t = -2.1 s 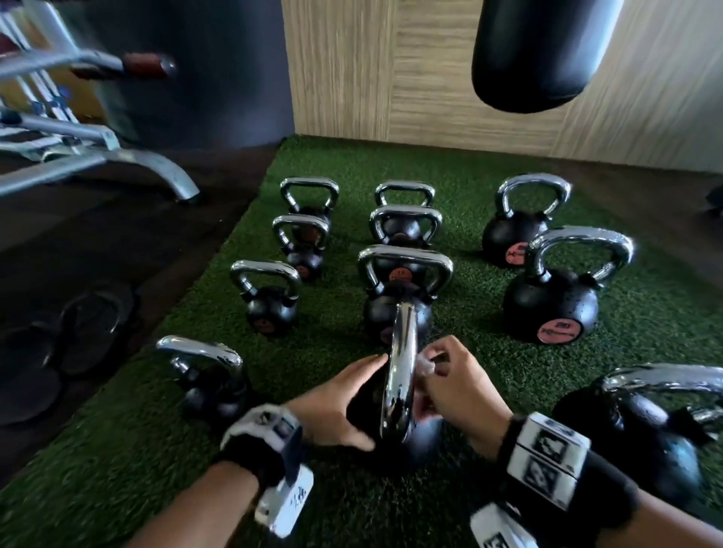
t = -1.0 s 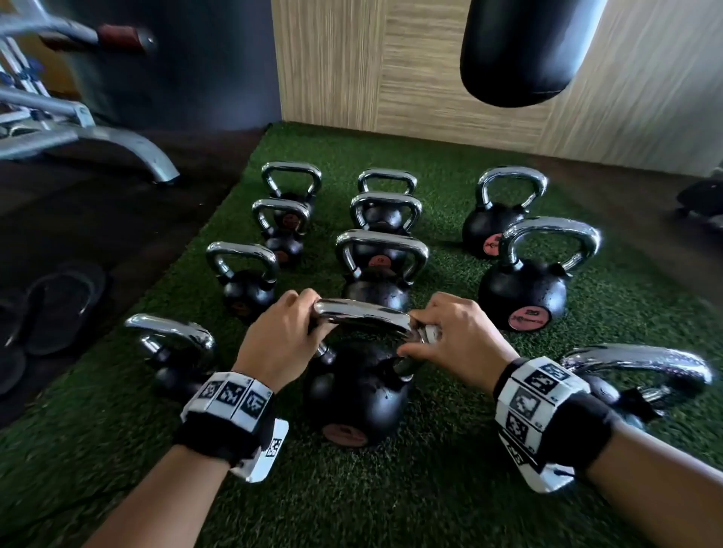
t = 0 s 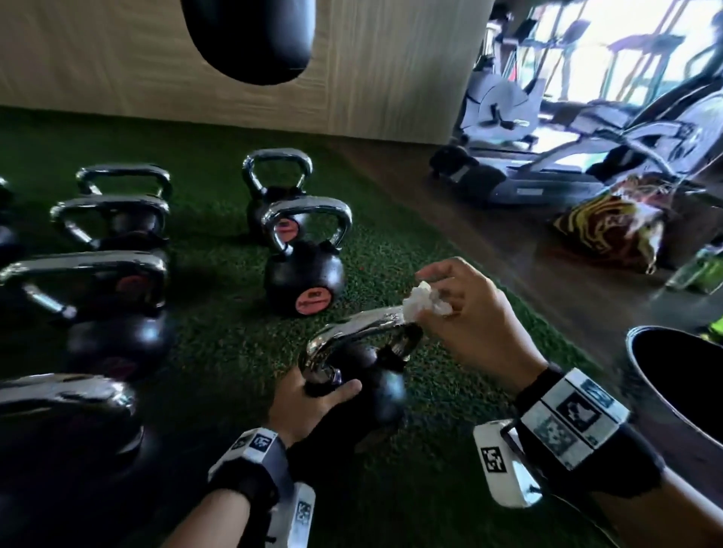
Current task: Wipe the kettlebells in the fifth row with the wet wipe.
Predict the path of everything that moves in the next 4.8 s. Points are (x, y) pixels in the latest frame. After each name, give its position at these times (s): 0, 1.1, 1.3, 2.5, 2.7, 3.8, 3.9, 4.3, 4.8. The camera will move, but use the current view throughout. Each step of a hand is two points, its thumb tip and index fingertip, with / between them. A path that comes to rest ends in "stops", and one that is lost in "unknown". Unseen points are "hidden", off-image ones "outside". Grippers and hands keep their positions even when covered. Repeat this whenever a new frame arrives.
white wet wipe: (424, 302) (412, 304) (423, 310) (441, 308) (423, 323) (378, 306) (370, 307) (319, 326) (306, 385)
black kettlebell with chrome handle: (357, 382) (351, 378) (351, 377) (390, 376) (390, 376) (360, 381) stops
left hand: (355, 390)/(335, 382) (358, 381)/(335, 344) (355, 382)/(335, 348) (302, 351)/(312, 334) (386, 315)/(384, 301) (377, 319)/(379, 302) (371, 323)/(371, 307) (317, 343)/(310, 326) (304, 387)/(296, 374)
right hand: (416, 316)/(417, 282) (409, 296)/(413, 297) (418, 302)/(425, 306) (456, 319)/(454, 300) (446, 328)/(438, 313) (390, 354)/(392, 343) (391, 354)/(393, 343) (390, 357)/(390, 347) (392, 356)/(390, 349)

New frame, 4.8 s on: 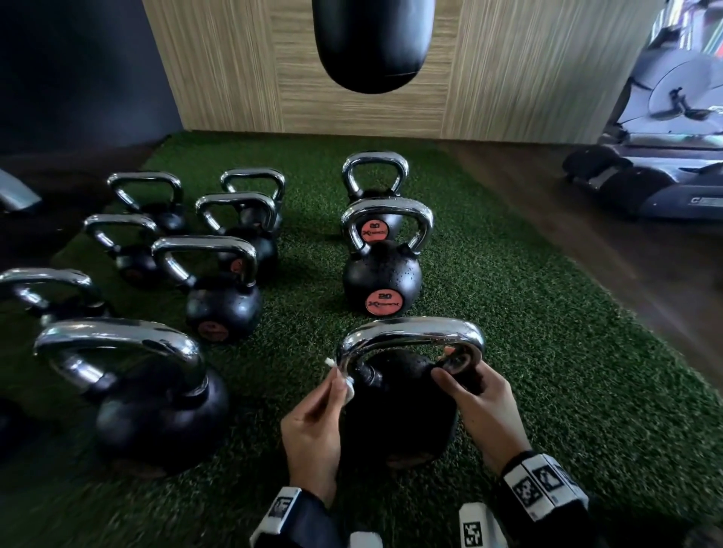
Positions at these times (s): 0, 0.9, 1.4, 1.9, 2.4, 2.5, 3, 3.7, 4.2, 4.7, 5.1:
white wet wipe: (342, 381) (390, 320) (394, 299) (392, 298) (394, 342) (396, 335) (388, 404) (389, 373) (471, 369) (445, 340) (428, 329)
black kettlebell with chrome handle: (402, 392) (398, 381) (396, 376) (397, 376) (397, 377) (398, 378) (397, 383) (403, 385) (403, 385) (405, 380) (405, 376)
left hand: (338, 382)/(335, 368) (394, 318)/(391, 315) (394, 308)/(393, 297) (396, 298)/(397, 294) (395, 334)/(393, 324) (398, 336)/(392, 322) (394, 420)/(391, 399) (392, 388)/(375, 370) (397, 440)/(378, 324) (418, 434)/(413, 348) (410, 429)/(406, 349)
right hand: (438, 373)/(440, 365) (428, 401)/(418, 395) (408, 376)/(417, 346) (408, 377)/(418, 346) (409, 377)/(417, 347) (409, 379)/(418, 347) (409, 377)/(420, 350) (405, 413)/(401, 362) (480, 382)/(482, 357) (445, 341)/(452, 336) (422, 332)/(426, 331)

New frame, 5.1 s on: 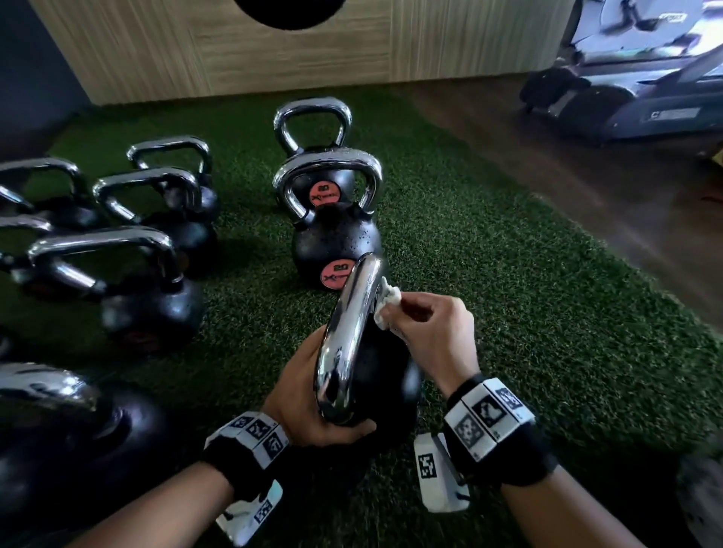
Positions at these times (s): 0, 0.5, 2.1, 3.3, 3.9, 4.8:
white wet wipe: (386, 302) (393, 272) (365, 396) (351, 310) (387, 283) (390, 281)
black kettlebell with chrome handle: (364, 364) (364, 362) (351, 365) (352, 364) (361, 361) (357, 382)
left hand: (377, 425)/(360, 332) (379, 416)/(355, 336) (373, 421)/(360, 329) (376, 418)/(351, 330) (376, 415)/(349, 321) (342, 394)/(353, 288)
right hand: (381, 306)/(384, 304) (391, 269)/(389, 253) (359, 396)/(355, 388) (345, 328)/(378, 312) (382, 293)/(386, 295) (381, 286)/(362, 277)

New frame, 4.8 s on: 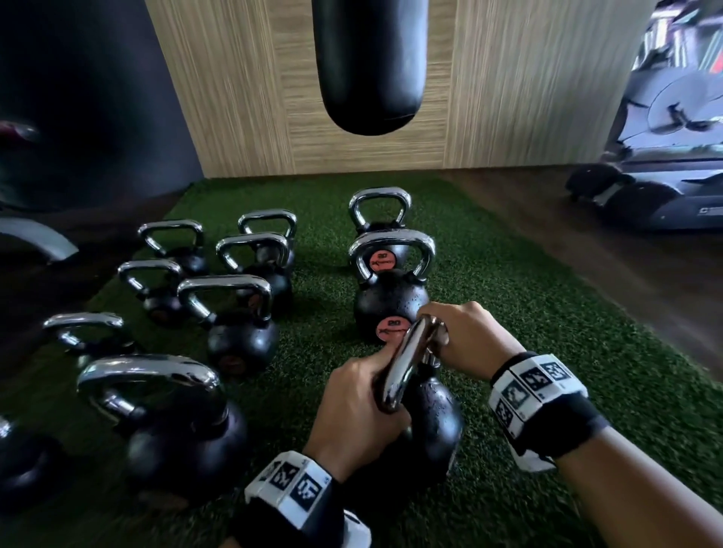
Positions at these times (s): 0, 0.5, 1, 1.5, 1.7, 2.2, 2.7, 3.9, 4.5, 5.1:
white wet wipe: (439, 334) (481, 376) (463, 246) (413, 211) (400, 216) (395, 230) (423, 235) (408, 215) (392, 210) (362, 235)
black kettlebell with chrome handle: (411, 404) (419, 416) (424, 355) hidden hidden hidden hidden hidden hidden hidden
black kettlebell with chrome handle and red 20 label: (391, 290) (391, 290) (391, 290) (390, 283) (388, 280) (387, 271) (391, 276) (395, 266) stops
left hand: (399, 414)/(413, 334) (393, 386)/(408, 336) (363, 231)/(361, 227) (378, 290)/(358, 279) (389, 282)/(381, 276) (385, 274)/(383, 279) (386, 278)/(382, 271) (381, 195)/(389, 202) (386, 206)/(391, 197) (359, 234)/(363, 227)
right hand: (432, 338)/(418, 329) (469, 380)/(468, 371) (455, 253)/(463, 243) (408, 213)/(415, 201) (396, 220)/(397, 211) (394, 233)/(392, 223) (431, 237)/(425, 224) (416, 220)/(425, 210) (428, 235)/(443, 217) (405, 271)/(410, 269)

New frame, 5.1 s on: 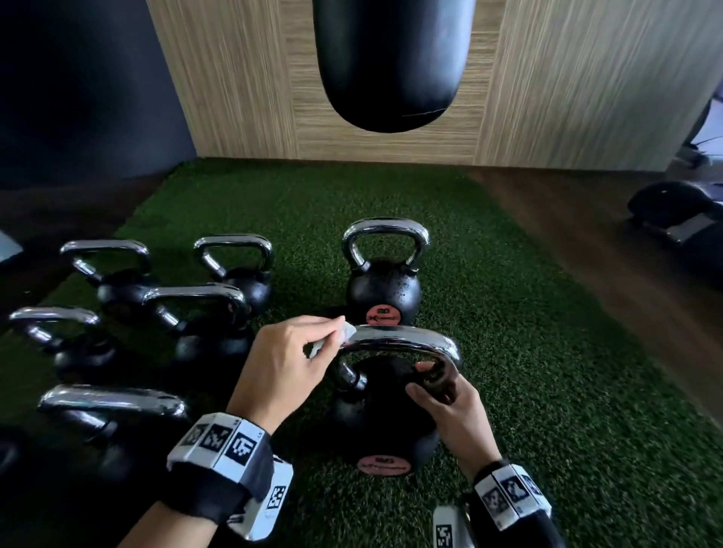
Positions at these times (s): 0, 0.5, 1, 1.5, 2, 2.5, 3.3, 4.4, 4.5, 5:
white wet wipe: (340, 334) (324, 386) (348, 369) (374, 356) (378, 336) (383, 316) (367, 411) (373, 335) (378, 332) (434, 333)
left hand: (336, 333)/(344, 319) (320, 377)/(322, 361) (361, 361)/(350, 362) (380, 342)/(384, 354) (380, 337)/(385, 325) (385, 313)/(388, 303) (374, 406)/(373, 385) (354, 336)/(360, 320) (361, 337)/(363, 326) (347, 363)/(363, 353)
right hand: (408, 389)/(416, 374) (406, 391)/(419, 377) (437, 445)/(435, 423) (395, 405)/(406, 357) (404, 401)/(405, 361) (402, 402)/(405, 360) (402, 402)/(404, 361) (382, 358)/(382, 314) (379, 353)/(382, 310) (428, 332)/(432, 319)

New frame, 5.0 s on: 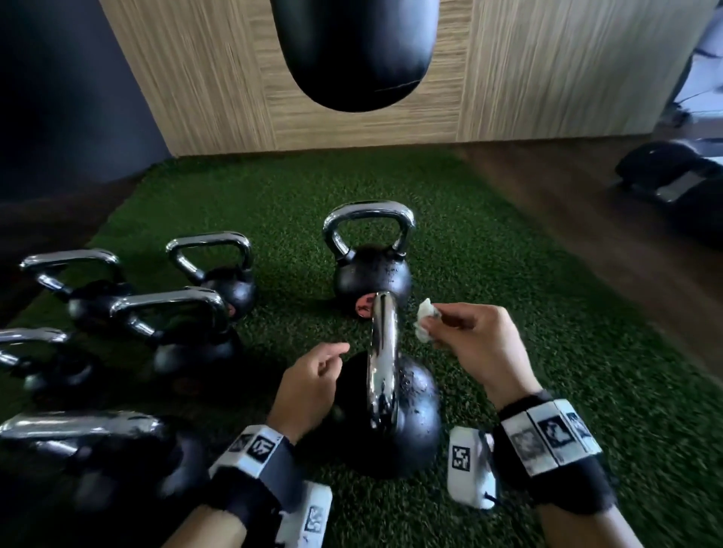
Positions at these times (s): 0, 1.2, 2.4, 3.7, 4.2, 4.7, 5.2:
white wet wipe: (426, 320) (399, 311) (404, 417) (398, 346) (364, 330) (368, 339) (402, 373)
black kettlebell with chrome handle and red 20 label: (385, 395) (411, 390) (398, 399) (384, 398) (376, 396) (373, 394) (343, 401)
left hand: (337, 360)/(354, 347) (362, 375)/(366, 370) (355, 367)/(362, 366) (359, 357)/(369, 358) (359, 353)/(371, 351) (359, 356)/(370, 348) (371, 331)/(373, 268)
right hand: (419, 318)/(422, 305) (403, 320)/(397, 294) (389, 427)/(398, 415) (380, 362)/(393, 345) (382, 329)/(402, 329) (376, 326)/(398, 328) (395, 353)/(394, 377)

